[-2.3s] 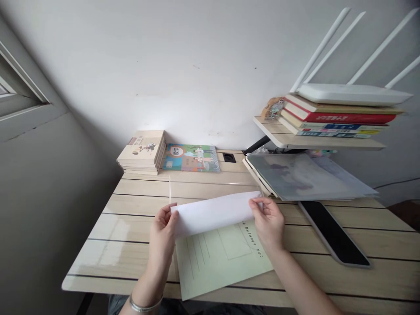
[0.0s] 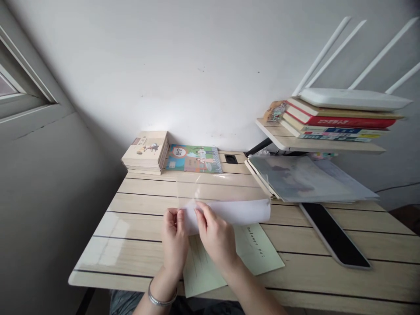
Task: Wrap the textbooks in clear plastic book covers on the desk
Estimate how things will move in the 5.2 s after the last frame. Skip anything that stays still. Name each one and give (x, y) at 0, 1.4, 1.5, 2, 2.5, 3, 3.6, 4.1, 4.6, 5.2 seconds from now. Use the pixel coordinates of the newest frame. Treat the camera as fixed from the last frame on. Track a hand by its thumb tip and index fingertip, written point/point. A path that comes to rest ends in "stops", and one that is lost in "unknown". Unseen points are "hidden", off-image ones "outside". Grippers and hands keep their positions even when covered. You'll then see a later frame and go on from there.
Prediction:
pink English textbook: (230, 240) (221, 244) (223, 244) (222, 235) (222, 235) (224, 238) (222, 241) (223, 246) (223, 242) (221, 230)
clear plastic book cover: (222, 201) (218, 200) (216, 198) (213, 186) (215, 187) (216, 189) (214, 199) (213, 210) (215, 209) (208, 186)
left hand: (181, 210)/(182, 218) (178, 207)/(181, 213) (176, 204)/(179, 210) (175, 195)/(171, 198) (175, 202)/(177, 206) (176, 200)/(178, 206) (179, 208)/(179, 217) (187, 221)/(180, 233) (184, 211)/(179, 221) (181, 197)/(177, 203)
right hand: (199, 212)/(197, 205) (219, 221)/(213, 214) (241, 214)/(240, 210) (254, 185)/(252, 189) (254, 187)/(254, 189) (261, 192)/(258, 196) (257, 199)/(261, 208) (249, 205)/(255, 215) (248, 199)/(251, 208) (246, 173)/(245, 179)

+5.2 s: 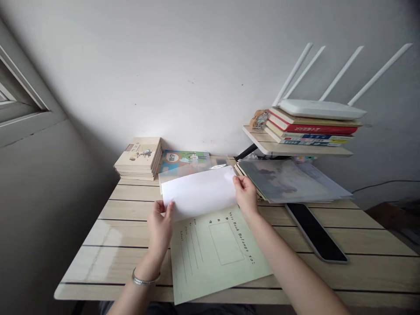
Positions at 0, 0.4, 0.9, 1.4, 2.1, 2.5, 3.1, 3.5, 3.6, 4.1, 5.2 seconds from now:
pink English textbook: (212, 233) (213, 237) (213, 243) (214, 249) (213, 245) (213, 242) (207, 242) (206, 243) (206, 242) (206, 234) (206, 230)
clear plastic book cover: (199, 191) (204, 195) (206, 206) (205, 216) (204, 212) (204, 206) (199, 205) (196, 207) (195, 206) (199, 197) (199, 191)
left hand: (173, 202)/(170, 208) (172, 198)/(172, 205) (171, 210)/(171, 220) (172, 219)/(169, 230) (175, 216)/(164, 215) (175, 219)/(162, 213) (167, 206)/(161, 208) (169, 204)/(161, 204) (168, 205)/(160, 204) (167, 198)/(159, 199) (168, 202)/(169, 206)
right hand: (235, 177)/(235, 183) (238, 190)/(242, 201) (242, 206)/(243, 212) (240, 205)/(245, 217) (239, 207)/(243, 217) (239, 201)/(240, 211) (230, 199)/(234, 209) (225, 200)/(233, 210) (225, 199)/(232, 209) (233, 193)/(234, 199) (237, 193)/(237, 195)

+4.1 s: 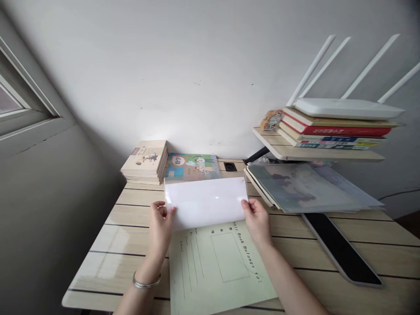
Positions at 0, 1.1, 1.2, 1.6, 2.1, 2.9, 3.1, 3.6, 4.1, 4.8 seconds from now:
pink English textbook: (214, 244) (214, 240) (213, 240) (213, 240) (213, 240) (215, 259) (214, 260) (203, 232) (204, 232) (211, 189)
clear plastic book cover: (206, 203) (206, 197) (206, 196) (205, 196) (206, 196) (216, 263) (214, 261) (203, 234) (206, 234) (213, 189)
left hand: (173, 205)/(165, 205) (174, 208)/(175, 212) (174, 208)/(175, 212) (174, 207)/(174, 211) (175, 209)/(175, 207) (196, 227)/(196, 216) (202, 227)/(200, 223) (182, 222)/(176, 228) (185, 224)/(178, 224) (180, 196)/(178, 194)
right hand: (242, 199)/(244, 206) (247, 200)/(247, 202) (247, 201)/(247, 201) (245, 199)/(251, 200) (248, 197)/(250, 196) (260, 248)/(259, 245) (247, 234)/(248, 230) (243, 219)/(242, 218) (228, 224)/(232, 223) (241, 191)/(241, 186)

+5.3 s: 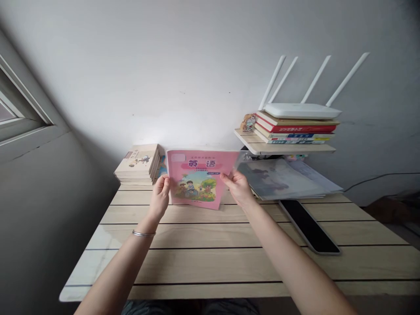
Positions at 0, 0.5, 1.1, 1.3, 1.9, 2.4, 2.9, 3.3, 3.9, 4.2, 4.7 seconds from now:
pink English textbook: (199, 179) (198, 184) (195, 218) (194, 219) (194, 219) (194, 220) (197, 220) (198, 224) stops
clear plastic book cover: (201, 179) (201, 185) (197, 218) (195, 219) (195, 219) (196, 220) (198, 220) (199, 224) (199, 224) (199, 224) (202, 222)
left hand: (170, 178)/(174, 182) (178, 183)/(179, 188) (208, 266)/(219, 245) (216, 291)/(224, 255) (217, 294)/(223, 255) (170, 210)/(167, 205) (177, 203)/(174, 205) (177, 204)/(176, 206) (177, 202)/(175, 206) (177, 203)/(176, 207) (179, 197)/(179, 205)
right hand: (221, 174)/(219, 171) (216, 181)/(214, 176) (219, 225)/(217, 208) (217, 247)/(207, 228) (213, 196)/(208, 188) (219, 198)/(220, 195) (216, 198)/(216, 200) (215, 200)/(215, 204) (215, 200)/(215, 200) (213, 202)/(212, 203) (216, 200)/(215, 199)

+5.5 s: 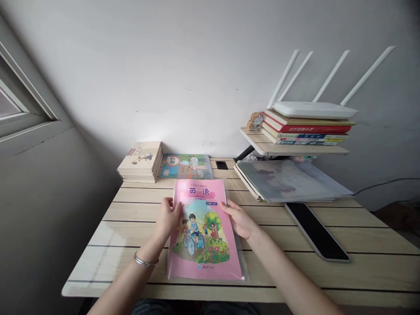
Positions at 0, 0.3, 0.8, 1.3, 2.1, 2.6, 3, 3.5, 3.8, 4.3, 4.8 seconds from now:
pink English textbook: (203, 226) (202, 227) (197, 229) (196, 228) (198, 229) (201, 226) (204, 235) stops
clear plastic book cover: (205, 226) (204, 227) (198, 229) (199, 228) (200, 229) (199, 225) (203, 235) stops
left hand: (179, 201)/(173, 201) (185, 203)/(180, 205) (175, 205)/(172, 199) (202, 236)/(197, 215) (224, 264)/(227, 245) (177, 228)/(179, 217) (169, 213)/(167, 208) (197, 254)/(197, 226) (179, 230)/(177, 212) (169, 219)/(167, 206) (170, 219)/(165, 211)
right hand: (218, 204)/(218, 202) (217, 202)/(215, 201) (224, 208)/(223, 205) (214, 210)/(220, 213) (220, 208)/(227, 215) (243, 192)/(240, 191) (223, 208)/(226, 208) (210, 223)/(205, 210) stops

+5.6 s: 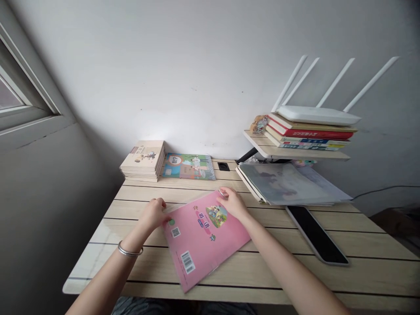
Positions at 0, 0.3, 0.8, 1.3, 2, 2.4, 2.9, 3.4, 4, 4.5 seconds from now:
pink English textbook: (205, 234) (204, 234) (204, 235) (204, 235) (204, 233) (205, 234) (213, 231) (219, 223) stops
clear plastic book cover: (204, 233) (204, 232) (211, 229) (215, 241) (221, 257) (214, 254) (209, 253) (189, 223) stops
left hand: (168, 217)/(165, 209) (167, 217)/(165, 207) (162, 202)/(162, 204) (178, 226)/(173, 212) (213, 294)/(221, 269) (206, 300)/(219, 296) (176, 243)/(179, 245) (145, 184)/(156, 192) (149, 207)/(148, 189) (229, 265)/(231, 247)
right hand: (219, 197)/(218, 188) (215, 190)/(215, 191) (250, 204)/(251, 205) unknown

